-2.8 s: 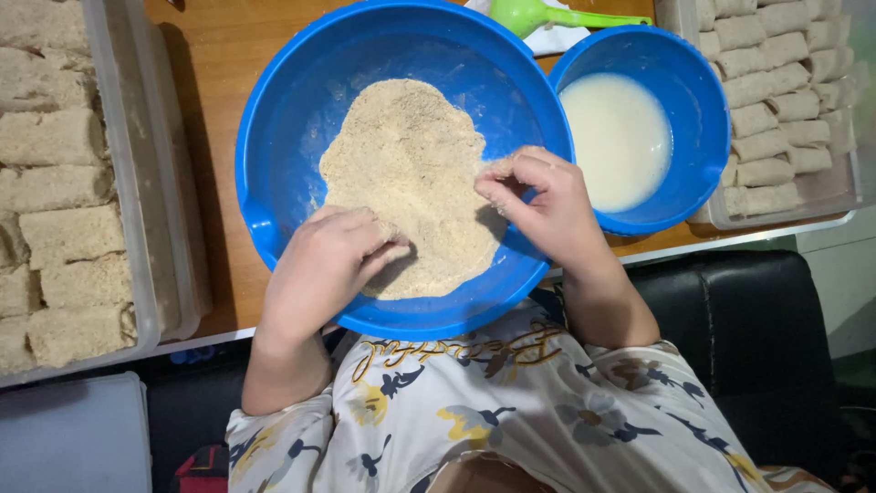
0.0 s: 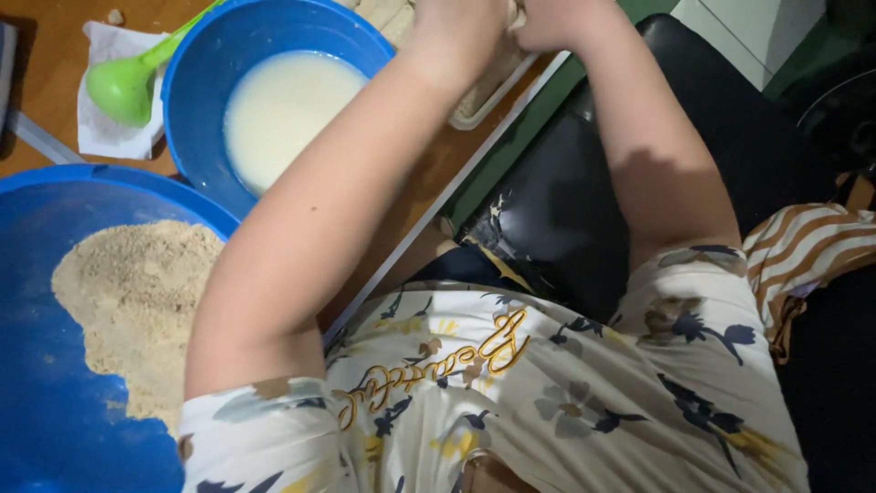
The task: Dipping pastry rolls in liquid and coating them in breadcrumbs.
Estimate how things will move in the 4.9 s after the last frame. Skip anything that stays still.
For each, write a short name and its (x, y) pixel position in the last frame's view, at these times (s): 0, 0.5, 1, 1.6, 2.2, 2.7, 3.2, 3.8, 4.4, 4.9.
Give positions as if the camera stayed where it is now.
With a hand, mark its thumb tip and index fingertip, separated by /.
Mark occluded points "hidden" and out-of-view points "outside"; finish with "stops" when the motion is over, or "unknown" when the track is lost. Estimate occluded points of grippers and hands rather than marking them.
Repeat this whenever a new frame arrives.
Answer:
pale pastry roll: hidden hidden (335, 9) (315, 78) (319, 86) outside outside (276, 9) (122, 206) (178, 244)
right hand: (517, 36)/(515, 13) (537, 5)/outside (350, 15)/outside (324, 84)/(318, 68) (335, 103)/(314, 73) (293, 11)/outside outside (286, 7)/outside (133, 199)/(115, 182) (186, 236)/(170, 223)

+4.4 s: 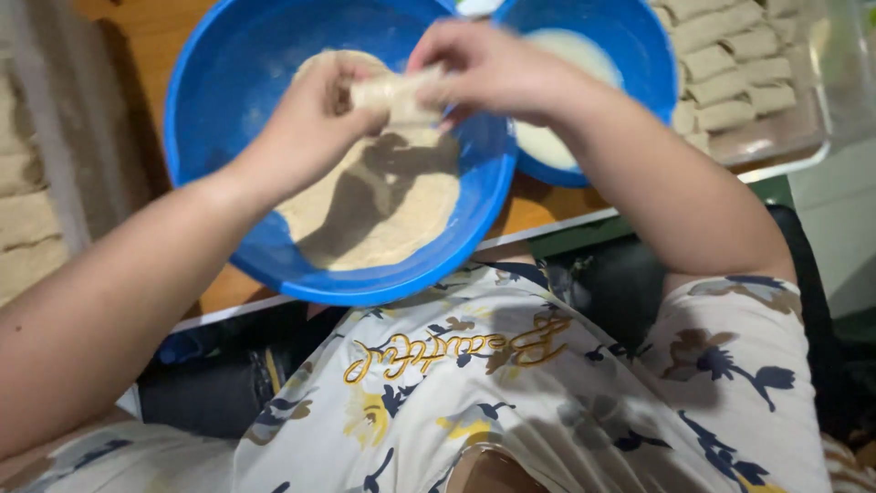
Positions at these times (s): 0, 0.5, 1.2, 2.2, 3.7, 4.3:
pale pastry roll: (398, 97) (356, 150) (362, 151) hidden (342, 109) hidden
left hand: (378, 115)/(370, 82) (346, 162)/(317, 132) (305, 56)/(311, 73) (328, 108)/(319, 99) (322, 126)/(307, 128) (315, 167)/(325, 154)
right hand: (424, 99)/(414, 79) (371, 148)/(366, 131) (341, 50)/(334, 87) (382, 112)/(357, 92) (359, 113)/(368, 117) (370, 126)/(346, 119)

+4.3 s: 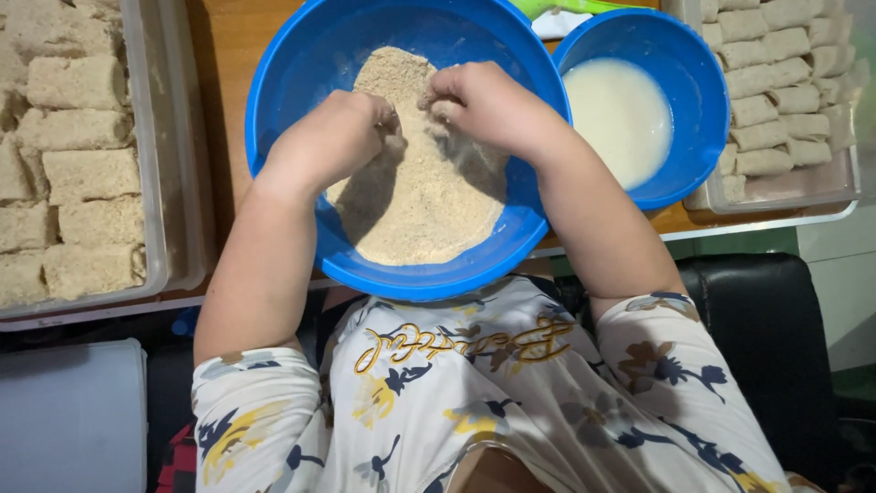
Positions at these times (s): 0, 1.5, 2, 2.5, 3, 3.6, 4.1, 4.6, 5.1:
pale pastry roll: hidden hidden hidden hidden (397, 135) (388, 121) (389, 136) (400, 133) (411, 104)
left hand: (387, 144)/(396, 133) (406, 61)/(355, 79) (409, 69)/(398, 65) (409, 52)/(380, 71) (404, 69)/(413, 92) (359, 125)/(348, 112) (367, 146)/(361, 131) (379, 173)/(373, 155) (394, 125)/(391, 66)
right hand: (444, 113)/(421, 103) (423, 68)/(453, 71) (421, 69)/(439, 68) (419, 77)/(433, 76) (408, 92)/(399, 96) (411, 108)/(372, 91) (399, 120)/(390, 111) (418, 131)/(412, 119) (420, 125)/(411, 83)

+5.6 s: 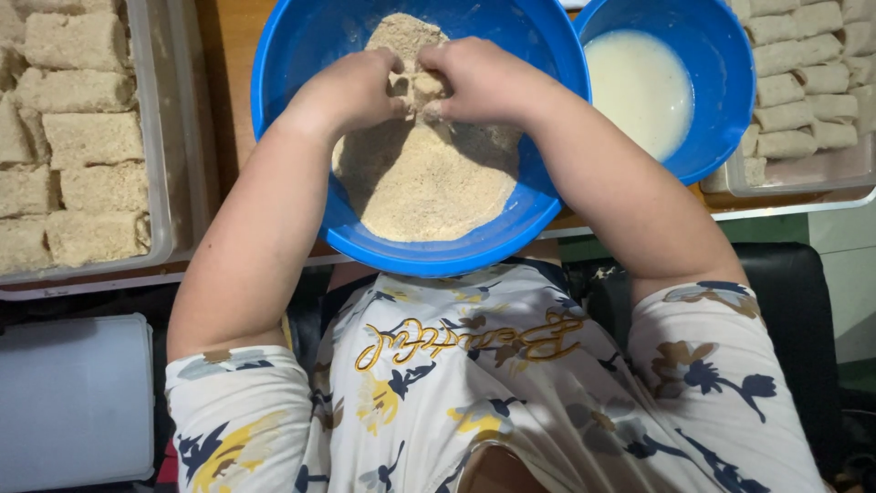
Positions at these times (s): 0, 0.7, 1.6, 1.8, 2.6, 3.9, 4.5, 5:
pale pastry roll: (419, 89) (420, 81) (432, 93) (431, 90) (426, 89) (412, 41) (425, 25) (439, 77)
left hand: (403, 111)/(395, 67) (396, 127)/(398, 69) (409, 105)/(406, 60) (389, 68)/(388, 47) (400, 129)/(402, 85) (415, 61)/(419, 22) (416, 34)/outside (427, 101)/(436, 48)
right hand: (435, 110)/(431, 79) (423, 95)/(427, 60) (442, 114)/(427, 79) (440, 102)/(433, 73) (429, 94)/(422, 65) (436, 25)/(423, 20) (453, 16)/(440, 4) (462, 88)/(441, 54)

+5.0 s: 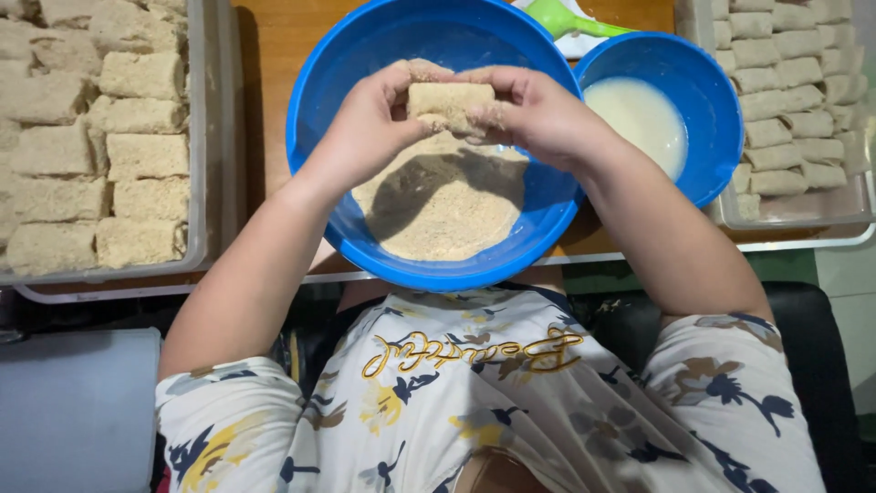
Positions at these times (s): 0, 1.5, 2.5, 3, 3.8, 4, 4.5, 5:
pale pastry roll: (450, 104) (451, 155) (453, 157) (450, 158) (451, 153) (449, 141) (310, 95) outside
left hand: (440, 124)/(448, 80) (451, 155)/(457, 134) (454, 164)/(463, 143) (441, 184)/(458, 141) (438, 171)/(451, 140) (432, 156)/(439, 111) (282, 99)/(278, 71) outside
right hand: (471, 112)/(453, 85) (466, 128)/(451, 131) (470, 147)/(454, 136) (475, 185)/(453, 128) (472, 176)/(455, 131) (473, 151)/(457, 124) (325, 79)/(313, 84) outside

